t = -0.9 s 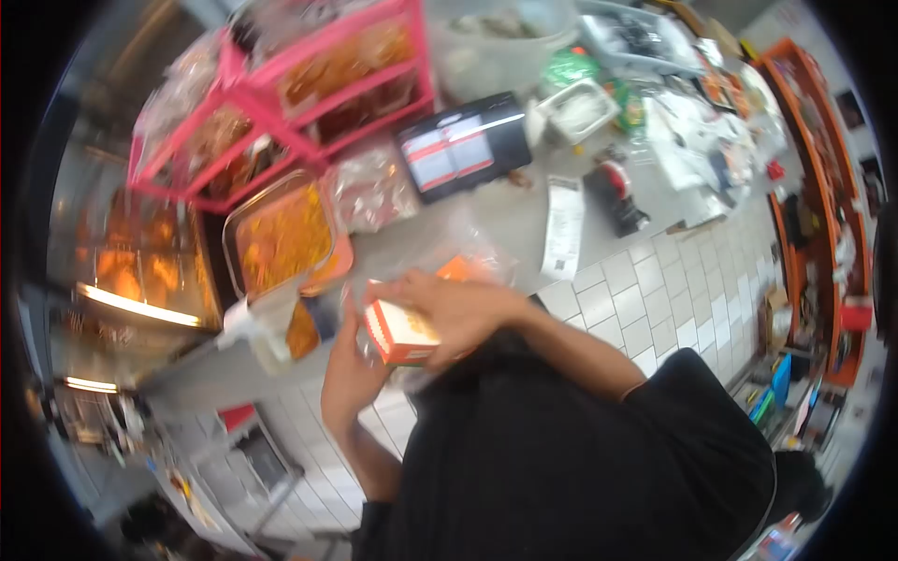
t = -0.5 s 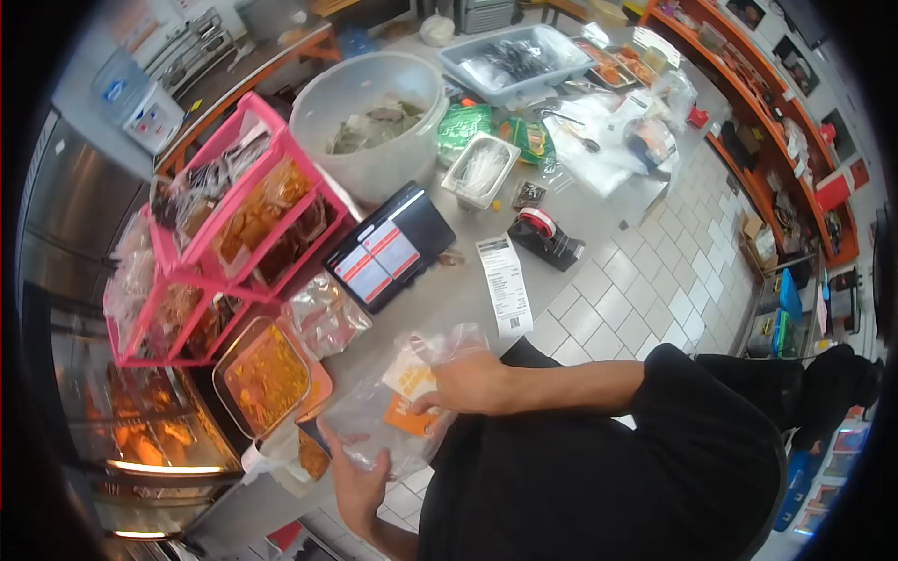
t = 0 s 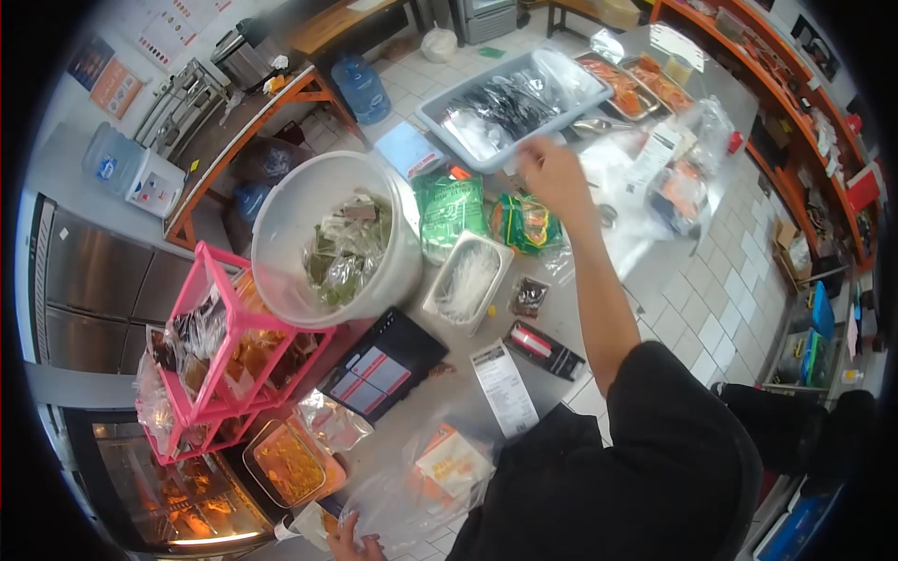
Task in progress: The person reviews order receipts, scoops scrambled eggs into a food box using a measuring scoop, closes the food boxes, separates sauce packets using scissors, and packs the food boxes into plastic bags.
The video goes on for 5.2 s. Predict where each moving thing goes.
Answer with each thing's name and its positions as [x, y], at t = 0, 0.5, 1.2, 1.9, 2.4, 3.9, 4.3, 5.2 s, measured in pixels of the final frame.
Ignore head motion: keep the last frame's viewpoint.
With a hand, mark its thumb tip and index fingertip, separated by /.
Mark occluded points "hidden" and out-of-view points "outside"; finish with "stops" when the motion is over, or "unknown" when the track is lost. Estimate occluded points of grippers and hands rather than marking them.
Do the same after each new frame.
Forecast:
small cream and orange food box: [453, 463] [453, 463] [453, 463] [422, 505] [403, 552] [403, 552] [393, 546] [366, 531]
clear plastic bag: [407, 491] [420, 497] [390, 520] [373, 545] [402, 507] [414, 482] [411, 484] [370, 526]
left hand: [364, 534]/[346, 511] [362, 547]/[337, 539] [346, 550]/[328, 538] [341, 550]/[332, 538] [348, 544]/[341, 532] [391, 492]/[381, 485] [416, 506]/[373, 482] [361, 510]/[334, 492]
right hand: [527, 169]/[527, 161] [569, 143]/[569, 143] [405, 475]/[387, 466] [433, 503]/[418, 484] [402, 481]/[394, 478] [444, 476]/[431, 429] [419, 488]/[392, 463] [398, 456]/[391, 457]

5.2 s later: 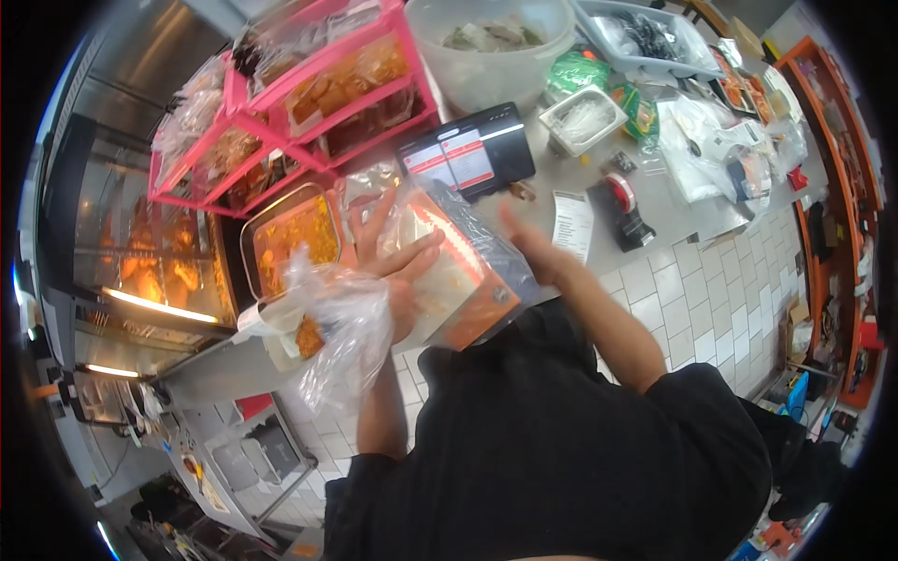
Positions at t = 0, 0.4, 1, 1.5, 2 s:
small cream and orange food box: [432, 266] [359, 221] hidden hidden hidden
large orange and blue food box: [474, 273] [421, 262] [487, 238] stops
clear plastic bag: [414, 288] [381, 275] [459, 287] [470, 282] [454, 293]
left hand: [418, 256]/[396, 219] [370, 230]/[356, 180] [457, 271]/[447, 263] [468, 287]/[466, 271] [421, 281]/[423, 275]
right hand: [496, 205]/[466, 224] [516, 200]/[541, 167] [617, 110]/[619, 103] [526, 190]/[527, 172] [449, 269]/[431, 238]

